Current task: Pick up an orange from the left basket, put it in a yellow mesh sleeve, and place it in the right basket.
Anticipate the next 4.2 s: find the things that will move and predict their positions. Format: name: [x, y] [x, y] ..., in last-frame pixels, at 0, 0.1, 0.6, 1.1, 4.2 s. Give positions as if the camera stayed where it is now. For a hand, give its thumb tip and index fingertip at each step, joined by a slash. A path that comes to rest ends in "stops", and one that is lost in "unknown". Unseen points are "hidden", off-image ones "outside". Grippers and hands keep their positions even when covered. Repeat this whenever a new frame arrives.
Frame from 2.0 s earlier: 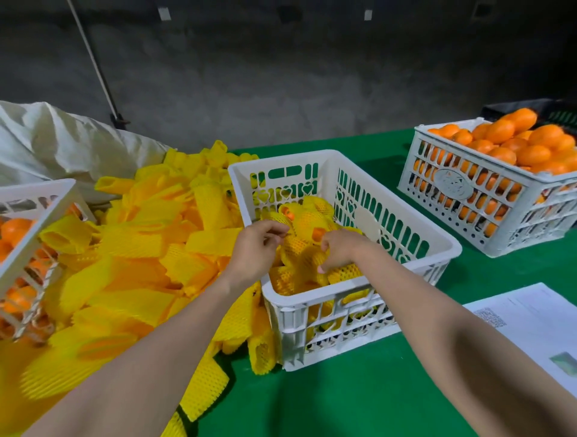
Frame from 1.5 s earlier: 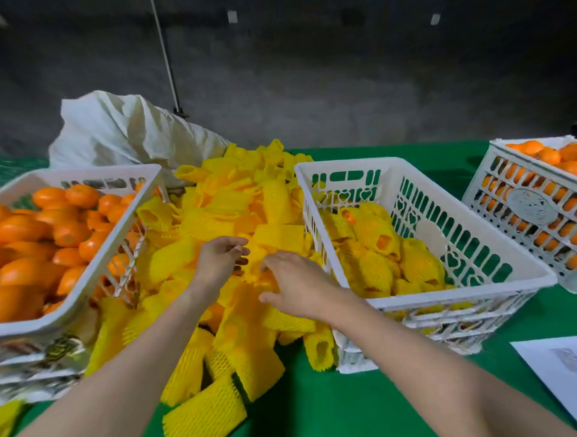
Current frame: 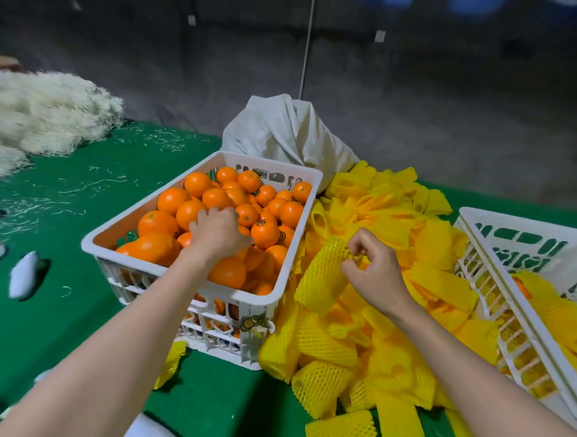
yellow mesh sleeve: [322, 276] [321, 276] [342, 278] [403, 304] [398, 281]
orange: [227, 270] [225, 268] [286, 201] [353, 248] [397, 279]
left hand: [251, 239]/[235, 221] [247, 249]/[227, 238] [294, 204]/[291, 175] [353, 240]/[360, 236] [380, 227]/[402, 249]
right hand: [346, 259]/[354, 256] [344, 258]/[352, 254] [368, 257]/[376, 251] [409, 271]/[409, 266] [431, 254]/[399, 249]

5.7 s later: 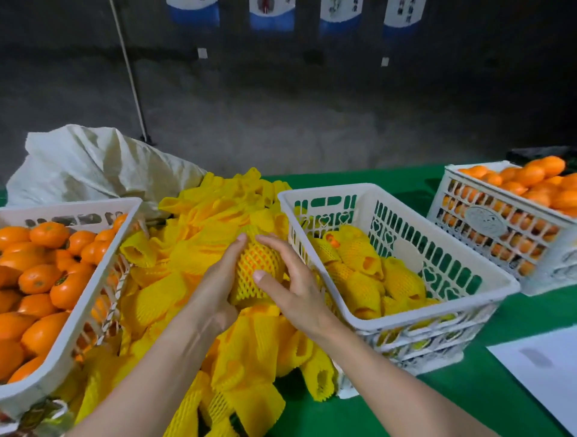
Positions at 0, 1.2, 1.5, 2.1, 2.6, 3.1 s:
yellow mesh sleeve: [257, 268] [390, 294] [399, 281] stops
orange: [257, 268] [390, 294] [399, 281] stops
yellow mesh sleeve: hidden hidden hidden hidden [156, 299] [85, 321]
left hand: [248, 233]/[264, 241] [356, 264]/[358, 260] [290, 256]/[298, 251] [140, 315]/[154, 289] [158, 284]/[149, 278] [39, 301]/[35, 294]
right hand: [253, 270]/[255, 233] [374, 285]/[378, 252] [337, 229]/[339, 230] [213, 319]/[210, 297] [176, 286]/[177, 247] [104, 291]/[107, 284]

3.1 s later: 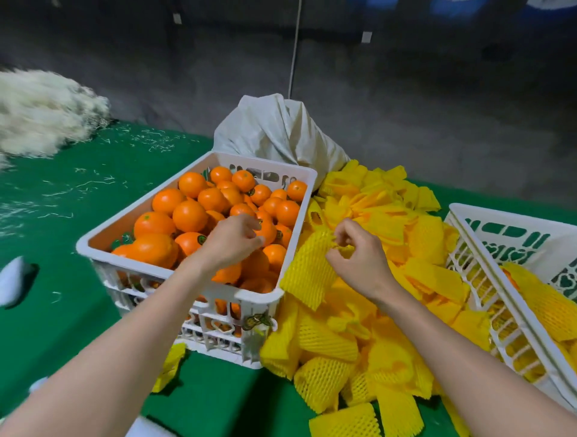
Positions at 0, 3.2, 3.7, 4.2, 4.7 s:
yellow mesh sleeve: [311, 268] [398, 295] [403, 297] [423, 307] [422, 316]
orange: [226, 270] [403, 295] [409, 303] [429, 306] [428, 317]
left hand: [267, 236]/[262, 229] [381, 262]/[380, 278] [398, 261]/[392, 275] [429, 269]/[453, 295] [445, 280]/[463, 300]
right hand: [330, 250]/[335, 245] [434, 258]/[404, 266] unknown

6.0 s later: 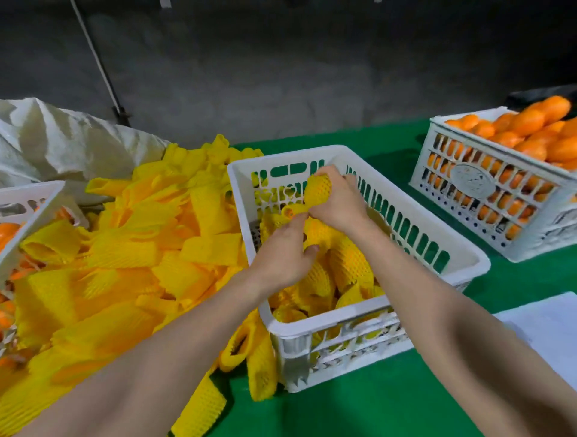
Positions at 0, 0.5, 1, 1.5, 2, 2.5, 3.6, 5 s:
yellow mesh sleeve: [318, 192] [343, 214] [353, 217] stops
orange: [318, 192] [343, 214] [353, 218] stops
yellow mesh sleeve: hidden hidden hidden hidden [41, 311] outside outside [42, 354]
orange: outside outside outside outside outside outside outside [42, 304]
left hand: [316, 240]/[307, 207] [322, 252]/[315, 240] [263, 248]/[270, 247] [42, 291]/[55, 284] [42, 308]/[38, 299] outside outside unknown
right hand: [309, 207]/[313, 173] [342, 236]/[347, 195] [275, 200]/[271, 181] [128, 337]/[107, 305] [54, 298]/[22, 266] outside outside [46, 300]/[97, 316]

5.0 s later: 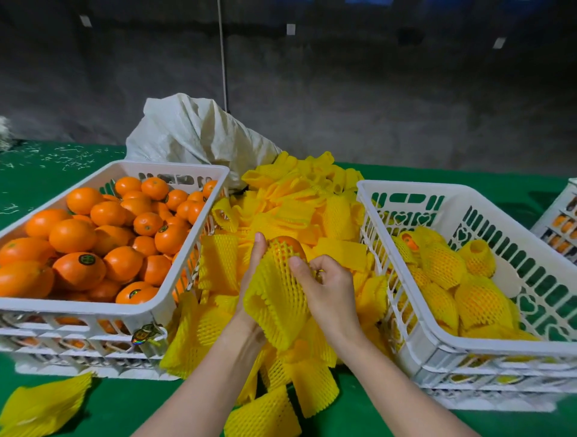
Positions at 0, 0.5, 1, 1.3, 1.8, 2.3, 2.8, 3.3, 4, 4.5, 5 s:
yellow mesh sleeve: [278, 296] [289, 285] [300, 276] [300, 278] [306, 277] [299, 277] [302, 285] [318, 261] [480, 237] [446, 235] [445, 236]
orange: [285, 259] [292, 266] [298, 273] [298, 276] [306, 278] [299, 277] [302, 286] [316, 265] [478, 238] [446, 235] [444, 236]

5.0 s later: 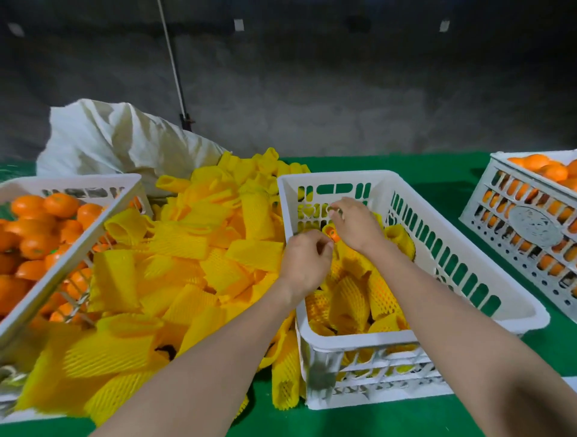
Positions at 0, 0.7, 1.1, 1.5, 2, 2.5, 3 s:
yellow mesh sleeve: hidden hidden [138, 290] [101, 284] [16, 288] [34, 282] [15, 275]
orange: [66, 260] [66, 260] [66, 260] [66, 260] [66, 260] [73, 258] [46, 217]
left hand: [327, 241]/[331, 245] [101, 270]/[115, 264] [114, 289]/[114, 263] [98, 271]/[79, 271] [1, 252]/[34, 258] [67, 272]/[69, 241] [28, 217]/[53, 192]
right hand: [332, 208]/[332, 205] [115, 337]/[127, 308] [139, 279]/[144, 270] [105, 269]/[116, 252] [16, 269]/[22, 264] [56, 256]/[45, 250] [22, 253]/[28, 240]

